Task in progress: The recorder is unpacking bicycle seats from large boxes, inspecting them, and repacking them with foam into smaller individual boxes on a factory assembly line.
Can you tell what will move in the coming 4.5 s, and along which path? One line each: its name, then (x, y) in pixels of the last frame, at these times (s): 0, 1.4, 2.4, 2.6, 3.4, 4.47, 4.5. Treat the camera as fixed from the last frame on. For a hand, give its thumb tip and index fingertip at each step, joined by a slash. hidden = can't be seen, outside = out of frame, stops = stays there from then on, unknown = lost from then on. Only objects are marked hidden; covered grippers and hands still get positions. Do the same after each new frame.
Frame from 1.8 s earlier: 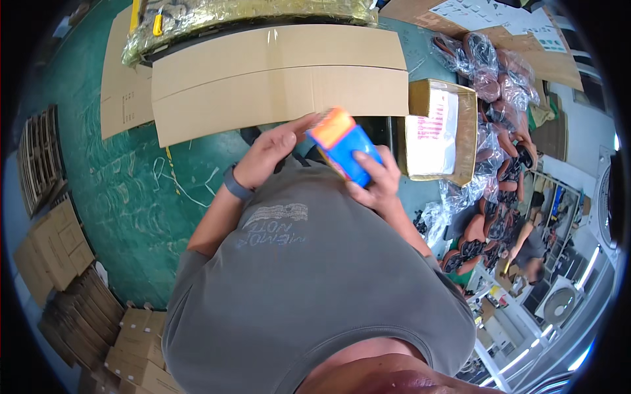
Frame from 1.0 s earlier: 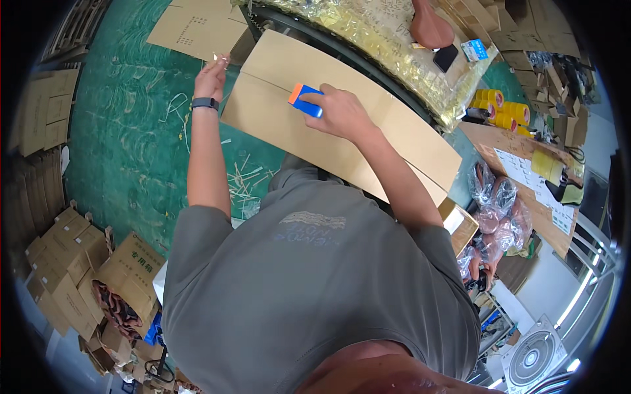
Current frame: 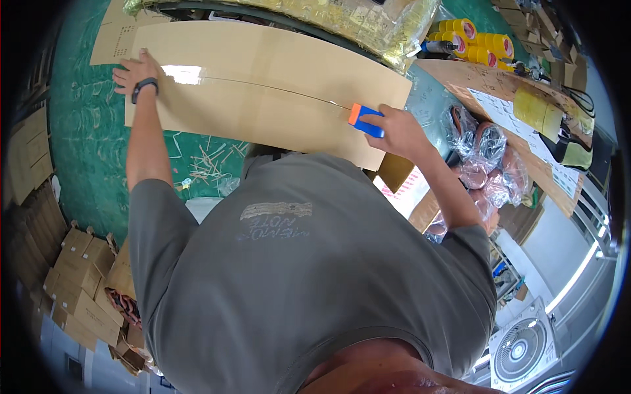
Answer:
blue and orange tape dispenser: (367, 120) (430, 105) stops
long cardboard box: (268, 89) (258, 78) (287, 69) (293, 64) stops
brown bicycle seat in plastic bag: hidden hidden hidden hidden (442, 228) (418, 154) (418, 146)
left hand: (149, 46)/(123, 59) (119, 75)/(102, 93) (154, 66)/(178, 58) (205, 78)/(230, 78) (414, 220)/(417, 205) (390, 199)/(396, 176) (386, 191)/(392, 170)
right hand: (374, 137)/(367, 122) (383, 94)/(382, 101) (389, 181)/(381, 156) (370, 184)/(359, 166) (429, 235)/(425, 238) (412, 261)/(410, 267) (415, 268)/(415, 273)

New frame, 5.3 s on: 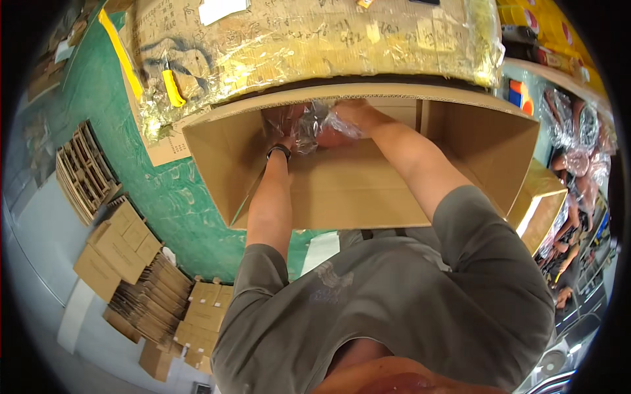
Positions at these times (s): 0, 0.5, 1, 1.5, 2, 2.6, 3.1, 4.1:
brown bicycle seat in plastic bag: (284, 123) (305, 120) stops
brown bicycle seat in plastic bag: (335, 126) (345, 142) hidden hidden hidden (347, 119) stops
brown bicycle seat in plastic bag: hidden (567, 282) (549, 254) (584, 256) (556, 230) (405, 122) (393, 121) hidden
brown bicycle seat in plastic bag: hidden (559, 216) (559, 216) (559, 216) (565, 224) (503, 190) (438, 121) hidden
brown bicycle seat in plastic bag: (544, 208) (544, 208) (544, 208) (544, 208) (544, 208) hidden hidden (532, 187)
left hand: (295, 133)/(281, 133) (378, 132)/(373, 103) (545, 242)/(556, 230) (562, 239)/(562, 228) (503, 238)/(503, 212) (396, 142)/(392, 146) (369, 140)/(363, 119) (550, 204)/(556, 187)
right hand: (335, 116)/(333, 114) (535, 214)/(549, 204) (550, 226)/(535, 227) (547, 240)/(553, 238) (549, 229)/(544, 233) (517, 217)/(519, 194) (422, 114)/(424, 111) (524, 210)/(532, 209)

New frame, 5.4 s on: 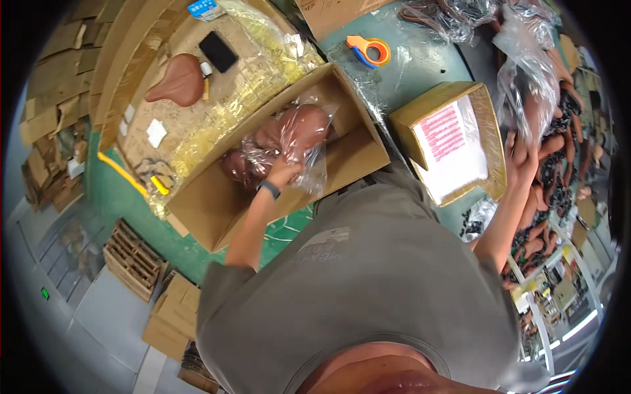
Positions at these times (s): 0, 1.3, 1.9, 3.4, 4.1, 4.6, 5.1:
brown bicycle seat in plastic bag: (296, 131) hidden hidden (321, 115) stops
brown bicycle seat in plastic bag: (527, 89) (438, 217) (440, 195) (466, 209) stops
white foam sheet: hidden hidden hidden (394, 327) (377, 322) (408, 322) (252, 171)
left hand: (303, 169)/(301, 158) (503, 212)/(522, 185) (498, 296)/(514, 267) (379, 211)/(384, 198) (366, 280)/(375, 270) (360, 303)/(383, 288) (196, 191)/(187, 190)
right hand: (528, 139)/(527, 123) (423, 234)/(429, 235) (449, 219)/(464, 211) (376, 269)/(379, 272) (348, 317)/(345, 313) (348, 299)/(360, 300) (295, 181)/(293, 171)

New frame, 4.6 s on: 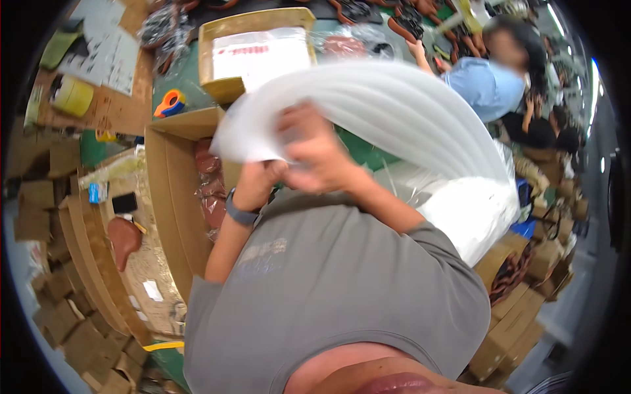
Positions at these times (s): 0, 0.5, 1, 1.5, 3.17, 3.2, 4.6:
white foam sheet: (370, 103) (196, 221) (204, 212) stops
brown bicycle seat with black underside: hidden hidden (315, 6) (307, 17) outside outside outside
brown bicycle seat with black underside: hidden hidden hidden hidden outside outside (368, 17)
clear plastic bag: hidden hidden hidden (260, 69) outside outside outside
left hand: (283, 154)/(276, 121) (209, 290)/(206, 298) (208, 120)/(203, 115) (302, 55)/(295, 54) outside outside (300, 54)/(299, 57)
right hand: (288, 173)/(288, 155) (187, 178)/(173, 172) (342, 16)/(341, 5) (326, 10)/(314, 4) (312, 5)/(311, 5) outside/(310, 9) (373, 29)/(363, 32)

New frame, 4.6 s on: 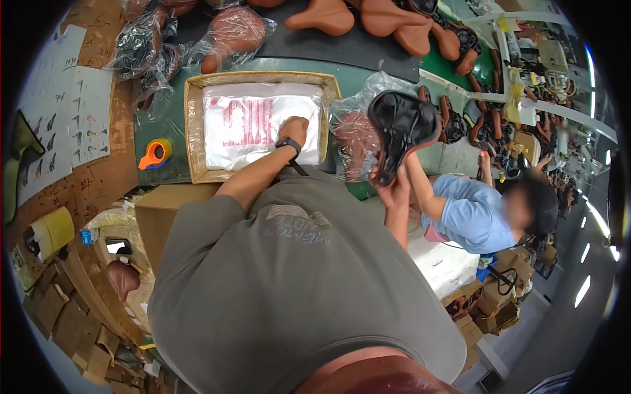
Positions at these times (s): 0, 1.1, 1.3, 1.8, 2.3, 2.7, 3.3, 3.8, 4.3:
brown bicycle seat in plastic bag: (355, 138) (355, 138) (355, 138) (355, 138) (360, 135) (242, 21) (210, 14) stops
brown bicycle seat with black underside: (402, 128) (338, 92) (288, 121) (215, 46) (249, 35) stops
brown bicycle seat with black underside: (321, 17) (321, 17) (321, 17) (321, 17) (321, 17) (321, 17) (341, 21) (356, 167) (359, 157)
clear plastic bag: (264, 123) (265, 127) (265, 131) (215, 56) (249, 35) stops
clear plastic bag: hidden hidden hidden hidden hidden hidden (244, 115) (254, 115) (259, 119)
left hand: (307, 122)/(306, 123) (209, 134)/(217, 138) (236, 95)/(241, 99) (206, 80)/(215, 73) (303, 126)/(303, 111) (267, 58)/(252, 49) (266, 132)/(262, 127) (294, 132)/(290, 129) (289, 138)/(287, 134)
right hand: (400, 162)/(387, 150) (321, 163)/(316, 143) (303, 160)/(311, 119) (252, 158)/(243, 129) (350, 158)/(362, 152) (353, 87)/(365, 73) (339, 44)/(369, 38) (355, 184)/(348, 179) (347, 187)/(344, 172)

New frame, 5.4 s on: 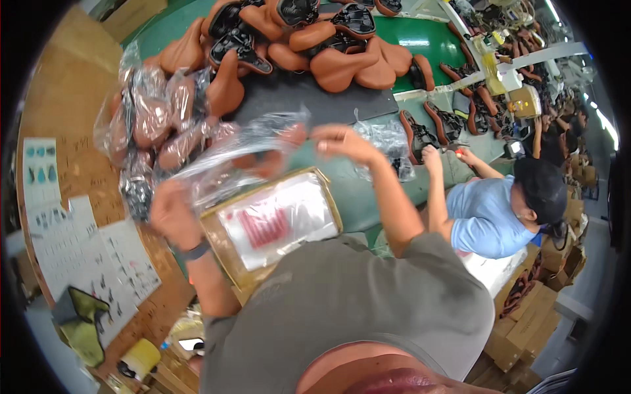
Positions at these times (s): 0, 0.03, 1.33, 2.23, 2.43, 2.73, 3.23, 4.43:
brown bicycle seat with black underside: (254, 153) (245, 143) hidden hidden hidden hidden hidden hidden
brown bicycle seat with black underside: (340, 67) (340, 67) (365, 225) (305, 228) (285, 246) (303, 243) (311, 280) (209, 215)
clear plastic bag: hidden hidden (270, 217) (260, 251) (301, 270) (305, 282) (309, 322) (207, 215)
left hand: (193, 200)/(198, 194) (157, 191)/(162, 186) (304, 206)/(302, 207) (255, 265)/(262, 261) (294, 263)/(298, 260) (285, 283)/(296, 276) (266, 314)/(274, 307) (222, 234)/(227, 233)
right hand: (321, 150)/(319, 125) (326, 132)/(323, 110) (365, 239)/(360, 235) (325, 258)/(308, 239) (311, 277)/(300, 261) (323, 268)/(313, 254) (345, 281)/(322, 271) (311, 284)/(308, 272)

